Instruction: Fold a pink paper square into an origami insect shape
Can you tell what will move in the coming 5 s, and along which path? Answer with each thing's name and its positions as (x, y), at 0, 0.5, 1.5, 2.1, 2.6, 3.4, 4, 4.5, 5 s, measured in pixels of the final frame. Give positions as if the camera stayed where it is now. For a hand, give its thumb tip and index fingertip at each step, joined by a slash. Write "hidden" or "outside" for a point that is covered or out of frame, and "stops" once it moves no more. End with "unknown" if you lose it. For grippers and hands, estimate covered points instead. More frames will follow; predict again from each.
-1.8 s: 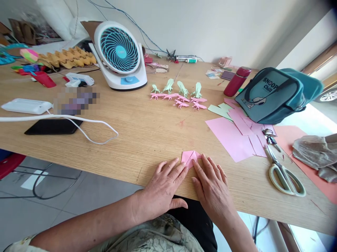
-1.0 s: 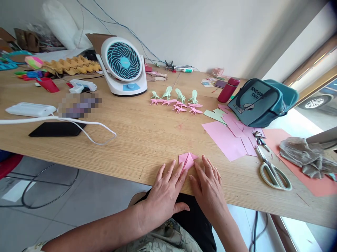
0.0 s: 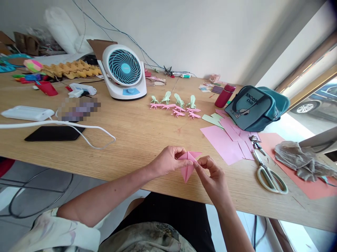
folded pink origami paper: (187, 165) (188, 148) (184, 144) (183, 139) (183, 140) (185, 166) (188, 145) (189, 145) (186, 151)
left hand: (196, 162)/(182, 162) (195, 145)/(185, 146) (189, 141)/(181, 143) (188, 135)/(180, 140) (189, 140)/(185, 144) unknown
right hand: (196, 162)/(198, 170) (190, 147)/(191, 160) (182, 151)/(187, 164) (181, 151)/(182, 163) (184, 148)/(182, 160) (187, 166)/(186, 165) (191, 143)/(192, 149) (188, 144)/(187, 149) (187, 147)/(186, 150)

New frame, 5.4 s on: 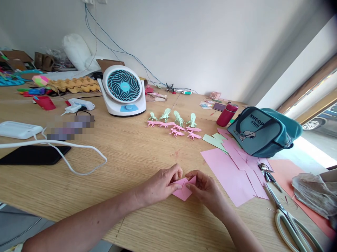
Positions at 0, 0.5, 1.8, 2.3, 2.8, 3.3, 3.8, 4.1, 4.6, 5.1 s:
folded pink origami paper: (184, 188) (184, 196) (186, 199) (185, 196) (185, 196) (185, 195) (186, 195) (185, 195) (186, 197) (188, 199)
left hand: (182, 185)/(180, 183) (179, 193)/(181, 193) (176, 198)/(189, 194) (181, 202)/(187, 199) (179, 205)/(188, 200) (181, 204)/(188, 201) (182, 204)/(189, 200) (181, 203)/(189, 201) (181, 198)/(185, 200) (188, 200)/(187, 199)
right hand: (186, 182)/(185, 180) (189, 186)/(186, 183) (195, 196)/(188, 198) (192, 200)/(187, 204) (194, 210)/(186, 208) (196, 210)/(186, 204) (197, 209)/(187, 204) (197, 208)/(188, 206) (198, 207)/(193, 209) (197, 206)/(192, 204)

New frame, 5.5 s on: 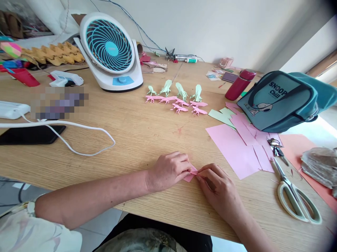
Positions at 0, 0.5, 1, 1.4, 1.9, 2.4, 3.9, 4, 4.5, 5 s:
left hand: (192, 173)/(192, 172) (192, 171)/(191, 172) (190, 168)/(188, 171) (188, 168)/(188, 172) (187, 169)/(187, 171) (190, 169)/(188, 170) (188, 174)/(192, 174) (187, 177)/(190, 176) (187, 180)/(189, 179) (183, 180)/(189, 180)
right hand: (201, 176)/(196, 178) (200, 172)/(201, 180) (200, 170)/(203, 177) (200, 169)/(203, 176) (200, 169)/(202, 176) (202, 178)/(193, 172) (201, 185)/(197, 173) (200, 185)/(197, 173) (198, 187)/(194, 174) (197, 189)/(192, 176)

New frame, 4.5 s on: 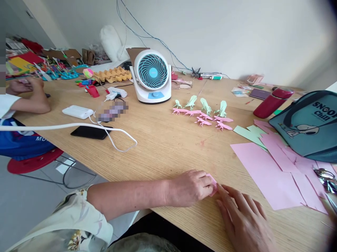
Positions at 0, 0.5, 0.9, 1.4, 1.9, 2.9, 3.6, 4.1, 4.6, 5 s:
folded pink origami paper: (212, 183) (212, 184) (212, 184) (213, 182) (217, 185) (218, 181) (213, 171) (215, 167) (217, 168) (214, 172)
left hand: (209, 193)/(212, 193) (206, 192)/(212, 194) (208, 196)/(213, 190) (209, 197)/(216, 190) (207, 197)/(222, 192) (227, 190)/(219, 174) (224, 173)/(210, 170) (224, 166)/(213, 166) (224, 168)/(217, 167) (226, 170)/(213, 168)
right hand: (222, 203)/(218, 188) (220, 206)/(215, 191) (221, 206)/(215, 189) (220, 209)/(218, 190) (227, 210)/(226, 192) (225, 183)/(221, 176) (221, 164)/(223, 177) (217, 172)/(217, 171) (218, 170)/(218, 173) (213, 170)/(215, 178)

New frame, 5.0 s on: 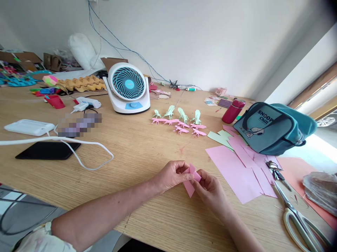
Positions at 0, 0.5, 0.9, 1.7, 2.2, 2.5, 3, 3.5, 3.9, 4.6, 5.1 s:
left hand: (199, 176)/(190, 176) (198, 177)/(188, 176) (199, 177)/(189, 177) (197, 174)/(187, 176) (195, 172)/(188, 176) stops

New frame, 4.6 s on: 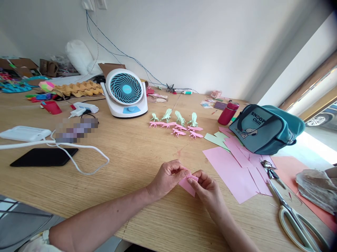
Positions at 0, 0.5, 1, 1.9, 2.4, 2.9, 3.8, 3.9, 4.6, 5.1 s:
folded pink origami paper: (189, 183) (188, 185) (189, 184) (195, 184) (194, 187) (191, 189) stops
left hand: (191, 172)/(192, 178) (191, 172)/(189, 179) (188, 169)/(185, 178) (193, 167)/(195, 167) (193, 172)/(191, 172) (192, 180)/(187, 177) (190, 189)/(184, 183) (189, 187)/(186, 181) (189, 181)/(187, 179) (192, 184)/(188, 180)
right hand: (189, 178)/(190, 182) (191, 178)/(192, 186) (190, 176)/(189, 181) (196, 175)/(197, 185) (194, 177)/(193, 185) (190, 180)/(190, 188) (192, 185)/(192, 191) (193, 184)/(193, 190) stops

